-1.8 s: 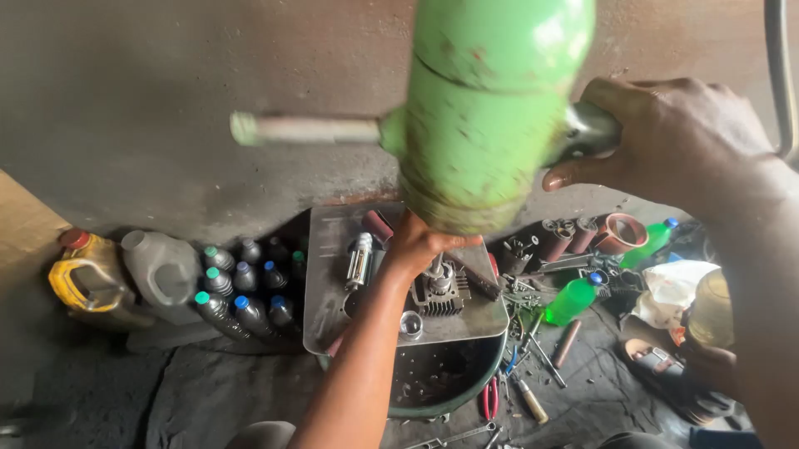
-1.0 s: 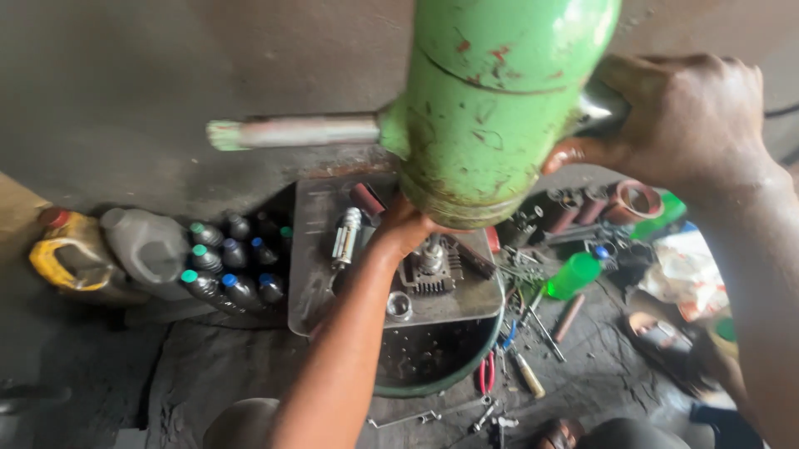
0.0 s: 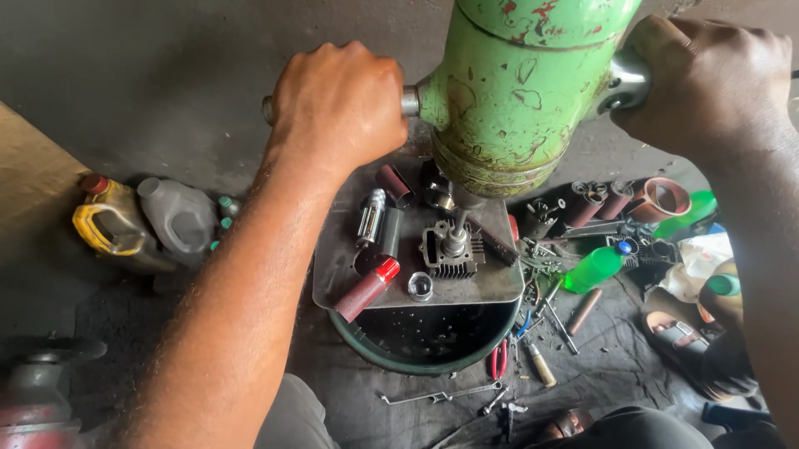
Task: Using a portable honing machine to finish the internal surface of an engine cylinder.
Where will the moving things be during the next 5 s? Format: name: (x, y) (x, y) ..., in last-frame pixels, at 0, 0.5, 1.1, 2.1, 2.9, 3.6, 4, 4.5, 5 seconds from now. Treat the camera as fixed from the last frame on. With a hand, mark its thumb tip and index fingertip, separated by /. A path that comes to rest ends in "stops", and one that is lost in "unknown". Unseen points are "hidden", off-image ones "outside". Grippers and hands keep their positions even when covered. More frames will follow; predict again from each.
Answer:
green portable honing machine: (518, 75) (517, 88) (516, 116) (535, 81) (531, 76) (521, 107) (519, 125) (523, 106) (528, 86)
left hand: (381, 115)/(380, 104) (393, 129)/(385, 115) (401, 149)/(394, 142) (383, 121)/(383, 112) (390, 109)/(387, 95) (400, 138)/(386, 116) (404, 152)/(393, 137) (394, 136)/(387, 125) (390, 116)/(385, 105)
right hand: (624, 92)/(644, 48) (616, 100)/(635, 74) (609, 109)/(622, 96) (634, 107)/(643, 41) (626, 98)/(633, 37) (615, 128)/(640, 112) (616, 133)/(628, 116) (613, 110)/(630, 91) (623, 109)/(620, 41)

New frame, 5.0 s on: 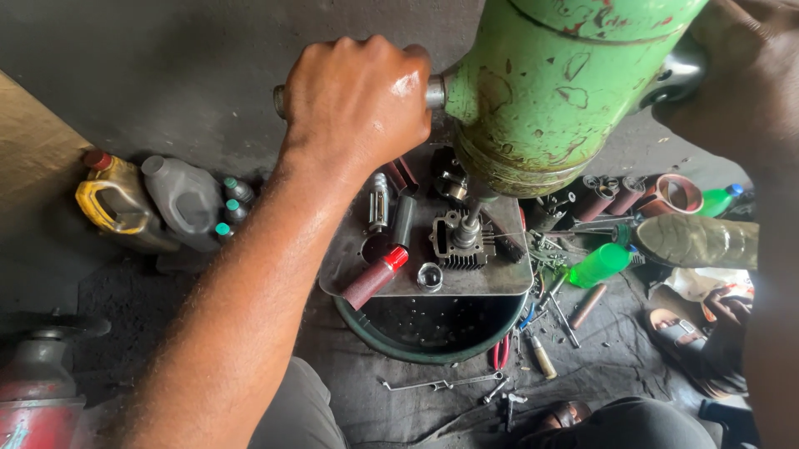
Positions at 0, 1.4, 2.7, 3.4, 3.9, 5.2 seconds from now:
green portable honing machine: (558, 69) (557, 93) (560, 65) (555, 76) (555, 99) (574, 60)
left hand: (408, 96)/(403, 84) (409, 118)/(408, 103) (408, 85)/(401, 70) (409, 82)/(406, 57) (418, 116)/(408, 89) (405, 76)/(404, 71)
right hand: (656, 97)/(661, 23) (642, 112)/(667, 73) (656, 94)/(658, 53) (667, 117)/(704, 83) (657, 137)/(680, 101) (668, 82)/(647, 31)

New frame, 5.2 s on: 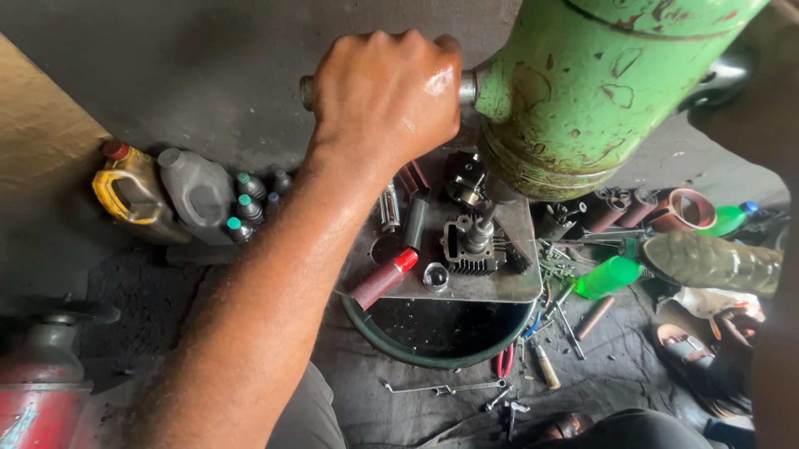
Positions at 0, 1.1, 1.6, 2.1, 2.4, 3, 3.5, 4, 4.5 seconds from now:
green portable honing machine: (597, 69) (580, 103) (569, 122) (587, 89) (593, 70) (585, 80) (585, 108) (576, 114) (589, 83)
left hand: (428, 78)/(428, 73) (423, 112)/(421, 91) (423, 127)/(422, 115) (422, 93)/(417, 80) (425, 81)/(424, 64) (417, 83)/(421, 64) (423, 115)/(424, 94) (422, 125)/(425, 122) (416, 104)/(419, 100)
right hand: (688, 95)/(669, 43) (672, 152)/(694, 115) (661, 157)/(676, 128) (677, 130)/(700, 82) (687, 111)/(690, 52) (690, 121)/(721, 72) (673, 147)/(698, 110) (656, 134)/(675, 86) (668, 113)/(680, 49)

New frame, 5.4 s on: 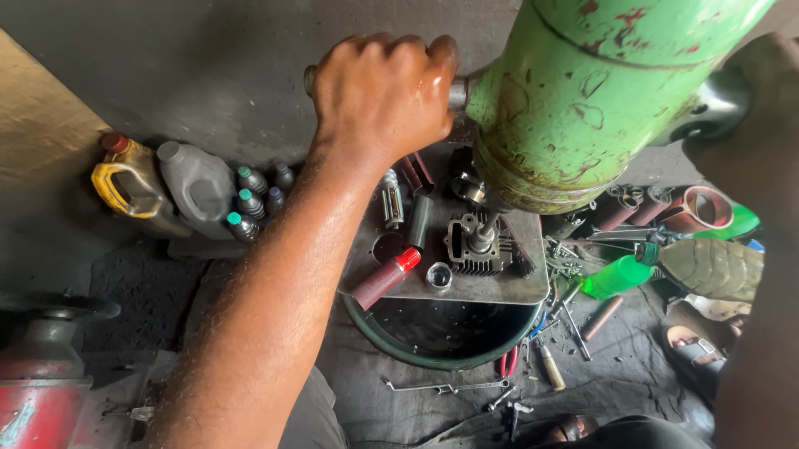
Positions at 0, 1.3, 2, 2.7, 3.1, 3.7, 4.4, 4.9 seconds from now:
green portable honing machine: (593, 82) (596, 72) (595, 78) (582, 119) (593, 93) (606, 83) (602, 74) (622, 70)
left hand: (418, 79)/(423, 68) (427, 80)/(423, 69) (425, 84)/(431, 62) (427, 129)/(426, 119) (424, 95)/(420, 87) (436, 92)/(432, 86) (432, 98)/(430, 91) (441, 93)/(430, 104)
right hand: (699, 129)/(729, 79) (696, 110)/(682, 51) (698, 125)/(728, 72) (672, 154)/(687, 107) (679, 127)/(681, 62) (664, 113)/(671, 52) (640, 126)/(666, 40) (652, 106)/(668, 32)

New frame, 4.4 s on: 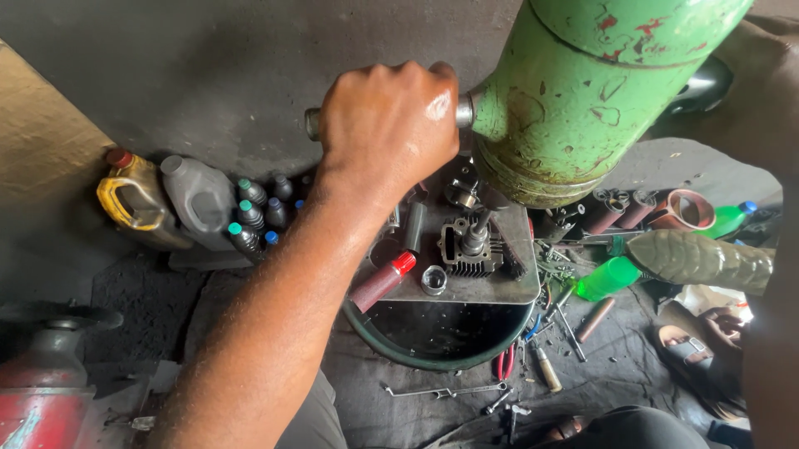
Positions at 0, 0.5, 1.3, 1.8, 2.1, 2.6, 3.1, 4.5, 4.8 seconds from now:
green portable honing machine: (589, 82) (608, 78) (581, 57) (485, 26) stops
cylindrical steel honing head: (474, 239) (480, 242) (465, 238) (447, 237) (440, 236) (433, 236) (366, 257) (344, 261) (344, 261)
clear plastic bottle of dark fluid with green cap: hidden hidden hidden (521, 139) (521, 139) (521, 139) hidden (620, 321) (624, 312)
left hand: (427, 106)/(425, 99) (436, 102)/(425, 112) (464, 69)/(473, 16) (457, 216)/(458, 185) (493, 278)/(481, 228) (440, 253)/(421, 229) (375, 275)/(355, 261) (457, 256)/(457, 259) (451, 252)/(450, 259)
right hand: (629, 131)/(651, 49) (640, 112)/(652, 41) (609, 218)/(631, 172) (503, 267)/(497, 255) (497, 247)/(487, 229) (458, 236)/(425, 205) (561, 181)/(568, 169) (604, 304)/(604, 293) (605, 297)/(602, 286)

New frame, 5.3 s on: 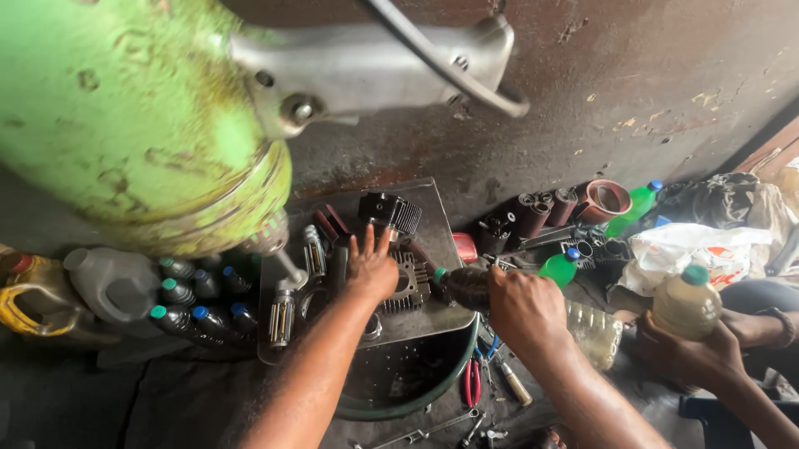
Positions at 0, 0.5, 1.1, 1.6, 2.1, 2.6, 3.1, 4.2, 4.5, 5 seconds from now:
small silver piston: (371, 326) (357, 334) (355, 300) (381, 293) (386, 286) hidden hidden hidden hidden hidden
clear plastic bottle of dark fluid with green cap: (527, 308) (509, 317) (489, 330) (507, 321) (517, 318) (531, 320) (517, 309) (500, 277) (504, 274) (499, 246)
left hand: (380, 281)/(381, 290) (367, 307)/(360, 289) (367, 316)/(367, 291) (389, 315)/(400, 285) (390, 284)/(393, 275) (417, 278)/(412, 277) (406, 277)/(403, 269) (399, 312)/(396, 288) (398, 293)/(394, 293) (394, 316)/(395, 319)
right hand: (503, 298)/(502, 290) (479, 331)/(497, 301) (464, 323)/(463, 309) (484, 310)/(480, 302) (490, 309)/(489, 295) (504, 311)/(499, 290) (490, 314)/(497, 291) (480, 294)/(501, 267) (484, 292)/(505, 262) (470, 250)/(501, 220)

